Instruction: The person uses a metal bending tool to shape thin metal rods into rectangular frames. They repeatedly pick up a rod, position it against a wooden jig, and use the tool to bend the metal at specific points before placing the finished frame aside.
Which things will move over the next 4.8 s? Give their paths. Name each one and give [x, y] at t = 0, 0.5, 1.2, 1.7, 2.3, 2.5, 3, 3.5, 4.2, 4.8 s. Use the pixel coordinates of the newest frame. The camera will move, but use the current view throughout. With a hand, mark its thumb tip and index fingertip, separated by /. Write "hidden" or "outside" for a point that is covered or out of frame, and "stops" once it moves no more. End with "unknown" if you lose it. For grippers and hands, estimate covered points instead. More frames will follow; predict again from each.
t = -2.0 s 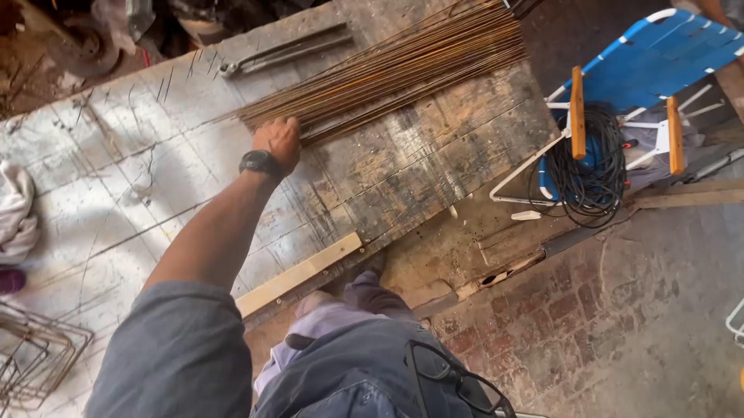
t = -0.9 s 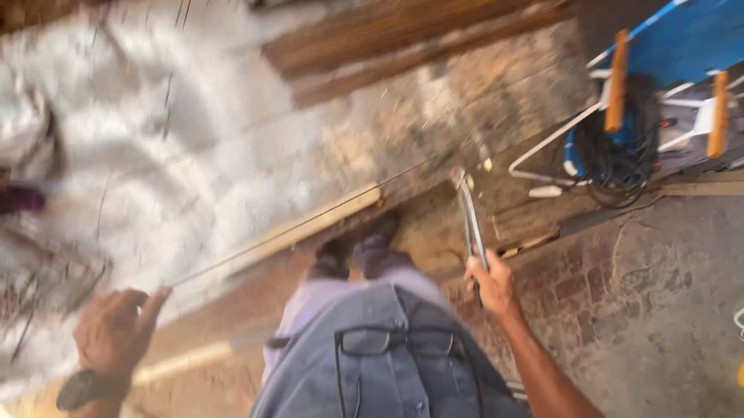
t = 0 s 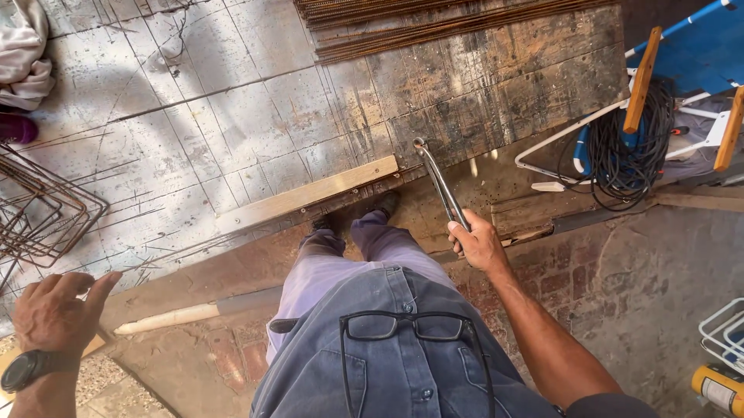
long metal pincers: [443, 192] [462, 192] [461, 204] [458, 184] [447, 199] [437, 216] [381, 241] [412, 244] [500, 196] [449, 186]
thin metal rod: [227, 237] [247, 231] [262, 228] [259, 233] [253, 234] [256, 232] [246, 233] [237, 233] [213, 245] [352, 186]
left hand: [120, 280]/[92, 283] [223, 241]/[194, 245] [211, 238]/[181, 252] [203, 242]/[179, 254] [203, 246]/[176, 256] [205, 245]/[178, 254] [204, 244]/[178, 253] [202, 243]/[180, 257] [214, 246]/[204, 252] [425, 245]/[419, 240]
right hand: [451, 224]/[450, 229] [472, 221]/[463, 233] [495, 212]/[474, 217] [489, 187]/[493, 208] [487, 234]/[489, 228] [458, 265]/[456, 261] [358, 282]/[362, 281] [412, 272]/[404, 281] [489, 236]/[473, 227] [439, 239]/[439, 230]

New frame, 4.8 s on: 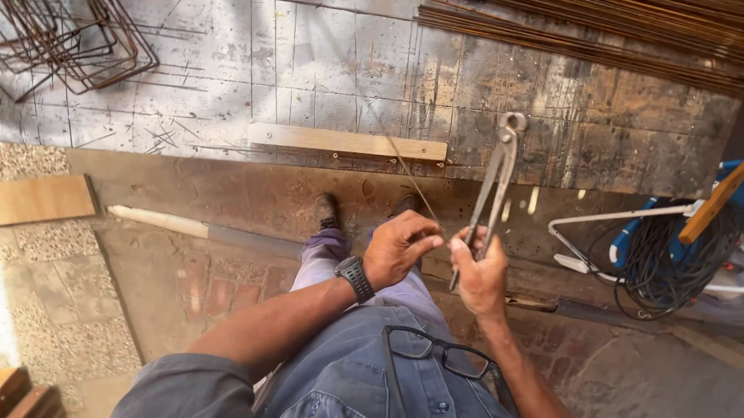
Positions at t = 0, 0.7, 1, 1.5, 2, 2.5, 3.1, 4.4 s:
long metal pincers: [492, 195] [546, 168] [563, 123] [553, 126] [552, 123] [509, 203] [501, 200] [460, 231]
thin metal rod: [395, 151] [485, 204] [495, 170] [497, 168] [495, 168] [492, 168] [494, 166] [474, 205]
left hand: [442, 239]/[438, 233] [306, 164]/[311, 155] [328, 154]/[324, 159] [332, 155]/[331, 156] [330, 162]/[325, 155] stops
right hand: [457, 243]/[460, 235] [542, 214]/[551, 208] [555, 172]/[568, 166] [542, 169]/[558, 165] [544, 167]/[557, 159] [538, 226]/[519, 221] [534, 211]/[510, 217] [453, 279]/[453, 279]

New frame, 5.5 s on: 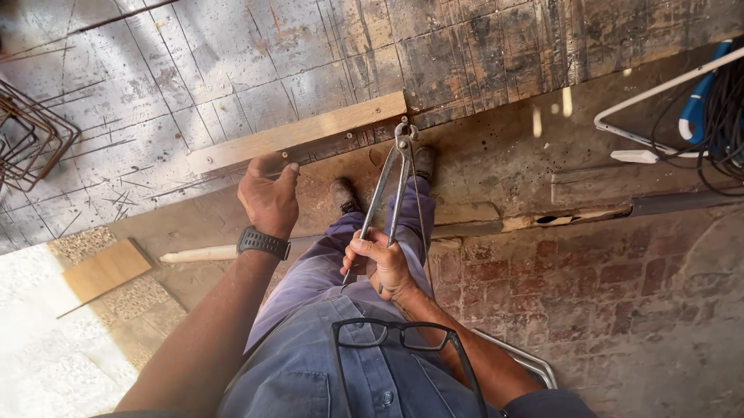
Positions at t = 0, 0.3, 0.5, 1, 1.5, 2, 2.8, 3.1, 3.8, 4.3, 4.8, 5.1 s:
long metal pincers: [387, 200] [380, 199] [380, 200] [446, 205] [482, 192] [491, 146] [426, 48] [452, 27] [460, 29] [457, 41] [501, 79] [514, 146]
thin metal rod: [416, 186] [411, 186] [411, 185] [420, 185] [424, 183] [413, 161] [416, 119] [421, 111] [426, 118] [426, 124] stops
left hand: [291, 165]/[279, 154] [291, 166]/[280, 155] [292, 166]/[280, 156] [294, 169]/[284, 160] [293, 171]/[279, 158] [300, 167]/[291, 163] [373, 228]/[379, 240] [380, 220]/[384, 233] [359, 175]/[357, 178] [341, 185]/[348, 186] [354, 155]/[373, 167] [352, 154]/[374, 167]
right hand: [350, 241]/[353, 242] [342, 238]/[345, 237] [342, 237]/[346, 236] [426, 252]/[421, 247] [436, 231]/[441, 230] [441, 212]/[444, 212] [458, 108]/[463, 100] [473, 100]/[481, 90] [474, 104]/[482, 90] [478, 109]/[486, 97] [516, 111]/[522, 122] [551, 159]/[528, 160]

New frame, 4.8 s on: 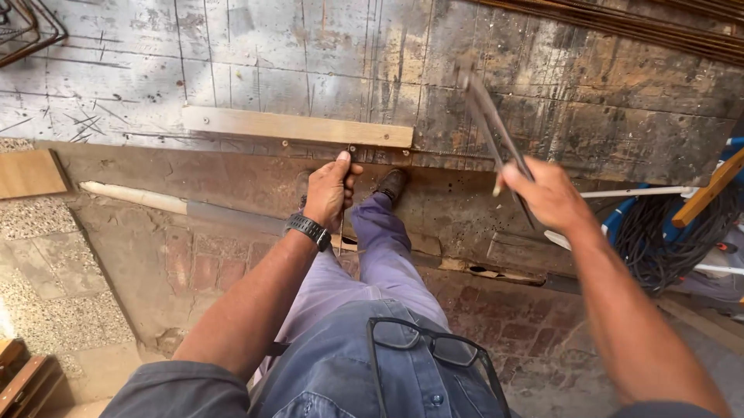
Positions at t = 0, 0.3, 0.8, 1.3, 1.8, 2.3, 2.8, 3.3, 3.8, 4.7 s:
long metal pincers: [498, 139] [487, 198] [474, 187] [462, 199] [411, 228] [377, 226] [364, 218] [358, 211] [383, 243] [476, 153]
left hand: [347, 153]/[359, 171] [347, 152]/[362, 172] [344, 151]/[359, 172] [343, 150]/[358, 171] [347, 152]/[360, 174] [353, 154]/[360, 178] [353, 155]/[359, 180] [352, 156]/[358, 182] [353, 155]/[360, 184] [346, 169]/[344, 186]
right hand: [501, 170]/[500, 181] [513, 221]/[493, 214] [506, 206]/[485, 211] [484, 241]/[488, 248] [389, 275]/[386, 276] [339, 256]/[338, 258] [324, 241]/[320, 244] [315, 234]/[311, 235] [361, 278]/[348, 254] [467, 201]/[470, 196]

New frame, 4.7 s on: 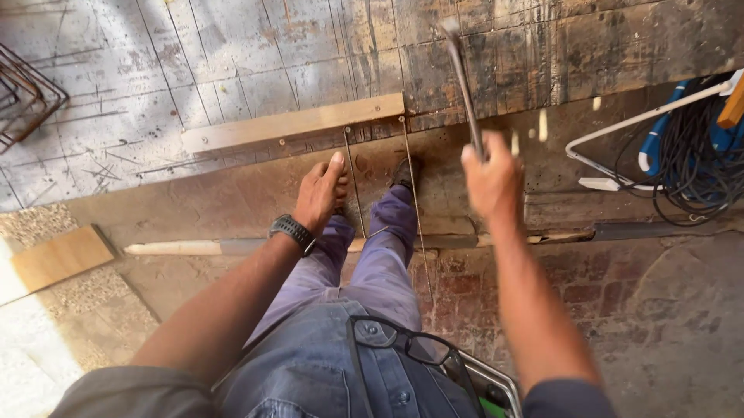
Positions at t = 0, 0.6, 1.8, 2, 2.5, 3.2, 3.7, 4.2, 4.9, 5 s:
long metal pincers: [467, 99] [456, 69] [456, 69] [456, 69] [456, 69] [450, 67] [518, 20] [534, 126] [489, 151] [489, 149]
thin metal rod: [405, 121] [401, 122] [403, 120] [401, 116] [319, 123] [316, 140] stops
left hand: [343, 154]/[347, 173] [348, 149]/[354, 161] [350, 138]/[359, 151] [346, 127]/[356, 136] [298, 153]/[291, 139] [277, 160]/[296, 193] [279, 150]/[306, 179] stops
right hand: [472, 150]/[474, 146] [408, 138]/[374, 157] [419, 146]/[409, 148] [419, 122]/[412, 136] [399, 140]/[391, 138] [450, 101]/[458, 67] [526, 44]/[537, 26] [547, 141]/[540, 155] [513, 157]/[489, 164] [512, 155]/[487, 162]

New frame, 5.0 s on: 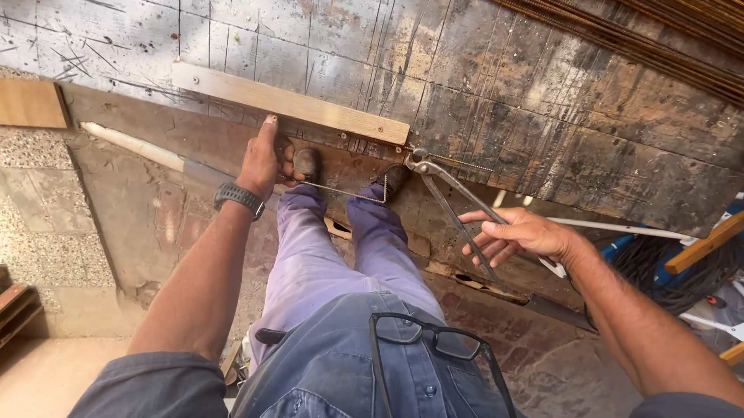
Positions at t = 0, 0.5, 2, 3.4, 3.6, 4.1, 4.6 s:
long metal pincers: [467, 209] [465, 200] [352, 209] [341, 202] [341, 201] [377, 233] [445, 194]
thin metal rod: [314, 128] [315, 129] [332, 136] [332, 138] [333, 140] [337, 147] [337, 159]
left hand: [275, 118]/[294, 157] [274, 117]/[295, 157] [274, 114]/[298, 154] [273, 114]/[298, 151] [274, 113]/[297, 150] [274, 115]/[295, 151] [282, 126]/[287, 138]
right hand: [483, 226]/[461, 219] [476, 216]/[470, 234] [310, 221]/[314, 223] [299, 205]/[302, 207] [297, 202]/[300, 204] [350, 256]/[345, 243] [403, 207]/[411, 204]

